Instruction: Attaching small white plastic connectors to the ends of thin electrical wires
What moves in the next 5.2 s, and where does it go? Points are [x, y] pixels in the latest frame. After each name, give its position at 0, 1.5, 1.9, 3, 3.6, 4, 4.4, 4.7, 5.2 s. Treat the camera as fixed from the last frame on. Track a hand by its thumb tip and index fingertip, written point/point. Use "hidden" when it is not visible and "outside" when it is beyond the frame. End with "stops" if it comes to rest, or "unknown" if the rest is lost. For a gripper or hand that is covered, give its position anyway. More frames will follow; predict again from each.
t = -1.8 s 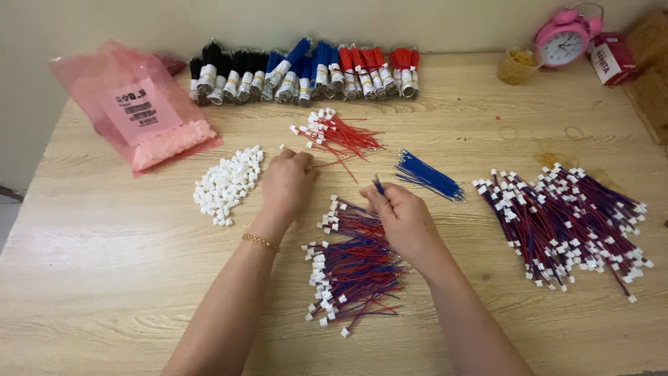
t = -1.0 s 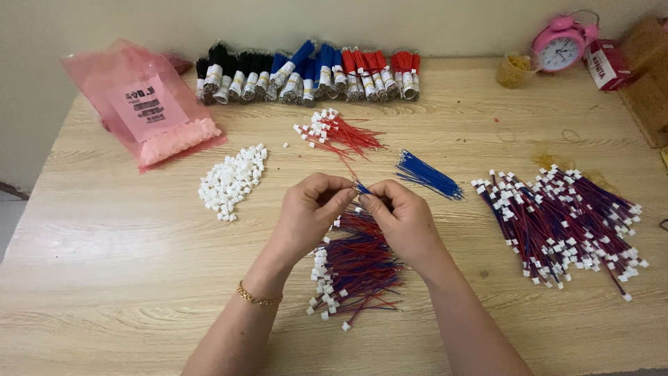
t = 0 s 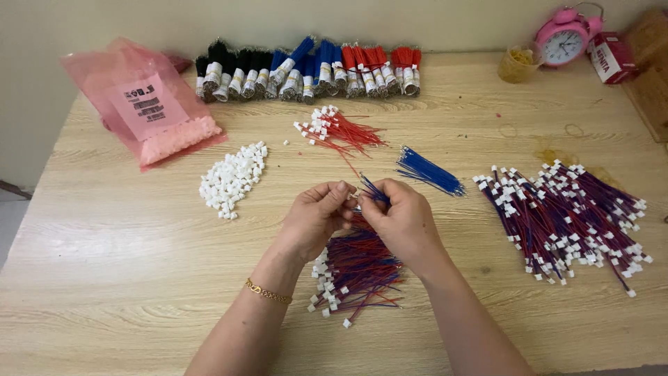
small bunch of blue wires: [378, 193] [374, 196] [368, 199] [368, 199] [412, 174] [407, 159] [411, 132] [383, 126] [379, 154]
pile of red wires with white connectors: [339, 129] [339, 129] [339, 129] [339, 129] [339, 129] [339, 129] [339, 129] [343, 130] [338, 172]
left hand: [344, 182]/[353, 193] [343, 184]/[351, 194] [344, 184]/[349, 194] [346, 186]/[351, 193] [348, 194]/[347, 190] [365, 245]/[361, 223] [339, 181]/[345, 155] [347, 150]/[349, 116] [342, 184]/[343, 166]
right hand: [360, 202]/[364, 201] [363, 199]/[364, 199] [360, 199]/[363, 201] [358, 199]/[360, 201] [402, 166]/[388, 168] [402, 162]/[395, 165] [409, 124]/[403, 126] [380, 128]/[373, 129] [375, 163]/[371, 162]

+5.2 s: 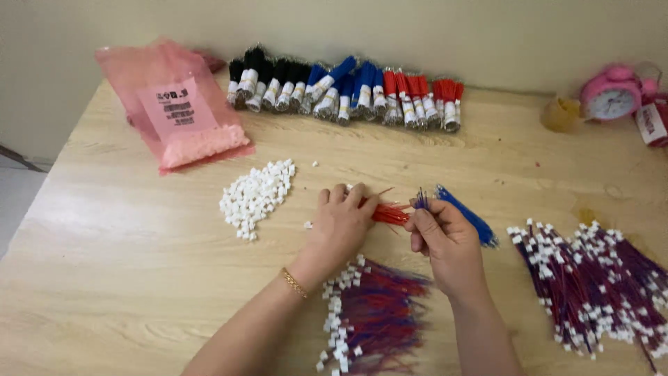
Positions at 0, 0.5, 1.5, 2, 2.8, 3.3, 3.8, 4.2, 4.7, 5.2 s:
small bunch of blue wires: [423, 204] [430, 245] [416, 254] [414, 263] [405, 275] [403, 274] [396, 277] [409, 273] [404, 262] [394, 273]
red wire with white connector: hidden [330, 230] [350, 222] [369, 245] [372, 272] [373, 276] [373, 273] [387, 275] hidden hidden
red wire with white connector: hidden hidden hidden hidden hidden hidden hidden hidden [365, 257] [380, 269]
left hand: [373, 222]/[375, 203] [328, 238]/[324, 223] [331, 223]/[329, 215] [343, 236]/[348, 229] [364, 251]/[373, 247] [361, 253]/[370, 249] [364, 257]/[371, 252] [364, 261]/[369, 251] [338, 250]/[343, 240] [374, 260]/[375, 253]
right hand: [418, 212]/[412, 209] [412, 247]/[412, 244] [400, 254]/[396, 258] [392, 262]/[392, 259] [385, 276]/[384, 275] [384, 275]/[386, 275] [380, 274]/[385, 278] [394, 271]/[388, 273] [398, 267]/[387, 272] [393, 276]/[386, 283]

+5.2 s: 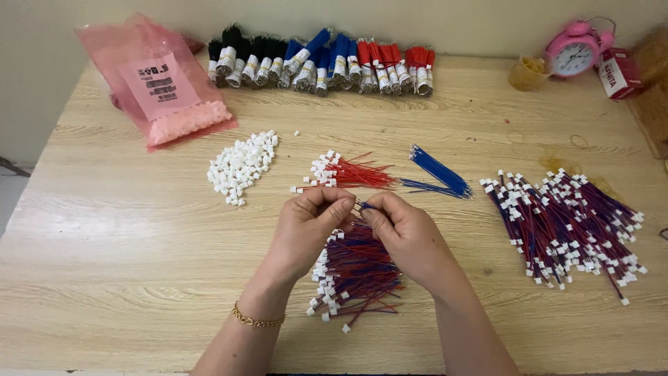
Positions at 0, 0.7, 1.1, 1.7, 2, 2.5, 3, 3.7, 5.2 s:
small bunch of blue wires: [368, 208] [389, 208] [382, 208] [375, 211] [378, 211] [381, 212] [381, 213] [411, 186] [388, 209]
red wire with white connector: [318, 189] [318, 189] [318, 189] [318, 189] [318, 189] [318, 189] [318, 189] [321, 189] [356, 211]
left hand: [351, 201]/[353, 197] [340, 203]/[345, 191] [339, 208]/[338, 189] [350, 214]/[346, 193] [349, 212]/[355, 204] [342, 208]/[347, 200] [346, 210]/[350, 202] [306, 204]/[310, 190] [345, 205]/[353, 199]
right hand: [367, 210]/[362, 218] [368, 206]/[367, 207] [362, 206]/[360, 211] [363, 212]/[363, 212] [365, 208]/[366, 210] [367, 215]/[367, 223] [367, 211]/[371, 214] [410, 187]/[399, 190] [370, 208]/[368, 206]

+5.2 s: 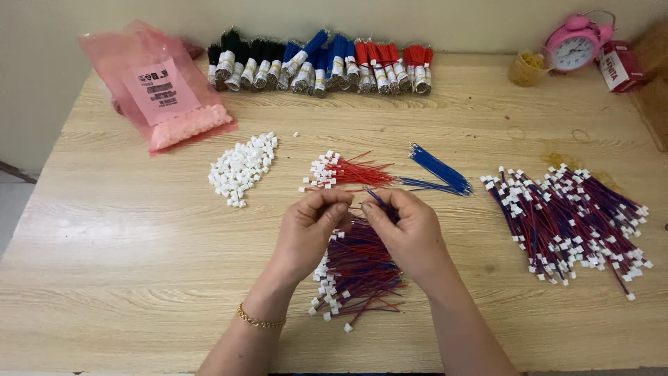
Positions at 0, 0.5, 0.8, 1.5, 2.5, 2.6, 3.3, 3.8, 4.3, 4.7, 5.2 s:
small bunch of blue wires: [385, 207] [374, 210] [376, 209] [378, 222] [377, 199] [372, 202] [384, 208] [377, 213] [379, 215] [375, 216] [368, 209]
red wire with white connector: [354, 210] [351, 210] [352, 212] [357, 224] hidden hidden hidden hidden hidden hidden hidden
red wire with white connector: [334, 190] [334, 190] [334, 190] [334, 190] [339, 193] [338, 192] [355, 191] [353, 213] [354, 213] [354, 214] hidden
left hand: [343, 204]/[350, 198] [342, 208]/[344, 197] [344, 210]/[346, 199] [354, 225]/[355, 216] [318, 200]/[316, 196] [318, 199]/[315, 196] [339, 202]/[346, 192] [339, 206]/[347, 198] [340, 208]/[348, 201] [345, 209]/[351, 202] [309, 200]/[310, 186]
right hand: [367, 206]/[365, 204] [357, 210]/[359, 211] [359, 212]/[363, 213] [363, 227]/[364, 228] [371, 201]/[361, 196] [369, 207]/[364, 193] [361, 204]/[359, 201] [364, 209]/[365, 207] [363, 212]/[363, 212] [358, 211]/[360, 212] [365, 213]/[363, 219]

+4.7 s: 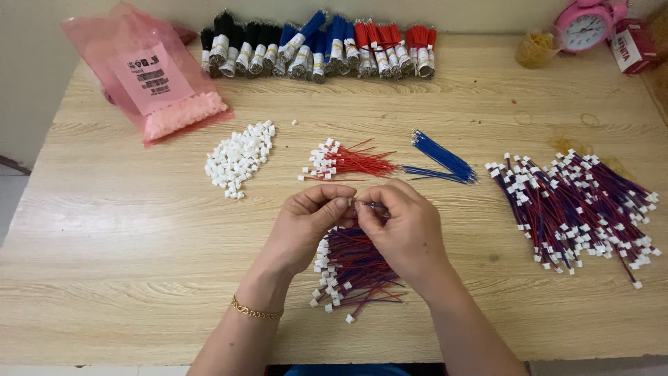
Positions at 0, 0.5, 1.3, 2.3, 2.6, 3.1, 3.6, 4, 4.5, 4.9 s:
small bunch of blue wires: [431, 173] [431, 173] [431, 173] [431, 173] [431, 173] [431, 173] [431, 173] [431, 173] [431, 167] [467, 150]
red wire with white connector: [331, 179] [331, 179] [338, 197] [350, 206] [351, 206] [354, 207] [357, 208] [373, 209] hidden hidden
left hand: [346, 199]/[352, 193] [309, 190]/[310, 176] [317, 193]/[318, 184] [337, 191]/[347, 193] [339, 191]/[348, 194] [342, 195]/[349, 197] [348, 200]/[354, 202] [348, 209]/[349, 206] [345, 209]/[347, 201] [343, 203]/[344, 191]
right hand: [359, 202]/[361, 203] [367, 204]/[365, 210] [352, 200]/[351, 195] [360, 203]/[361, 203] [361, 202]/[363, 205] [362, 205]/[366, 206] [361, 206]/[364, 210] [419, 180]/[424, 164] [424, 177]/[431, 183] [448, 152]/[453, 155]

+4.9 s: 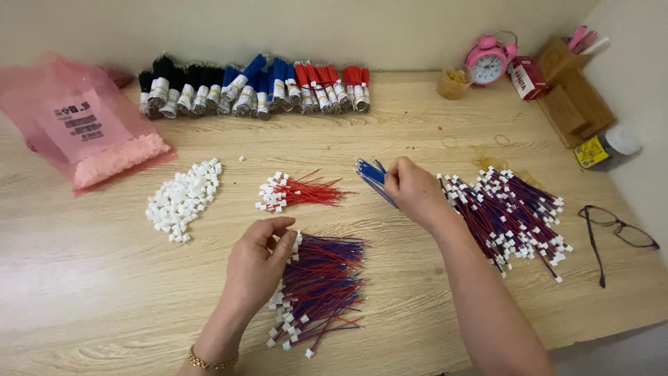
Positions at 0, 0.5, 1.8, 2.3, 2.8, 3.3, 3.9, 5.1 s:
small bunch of blue wires: [395, 178] [323, 227] [340, 213] [318, 214] [302, 235] [299, 239] [285, 251] [301, 243]
red wire with white connector: hidden hidden [297, 182] [297, 192] [299, 218] [296, 222] [292, 226] [299, 234]
left hand: [291, 236]/[291, 223] [311, 207]/[311, 182] [282, 181]/[279, 180] [283, 188]/[279, 185] [296, 220]/[296, 213] [281, 217]/[283, 213] [271, 213]/[276, 211] [283, 222]/[294, 222]
right hand: [385, 178]/[391, 180] [345, 227]/[340, 231] [337, 209]/[330, 209] [320, 211]/[318, 211] [310, 223]/[309, 221] [308, 227]/[310, 228] [306, 229]/[310, 224] [307, 236]/[310, 232]

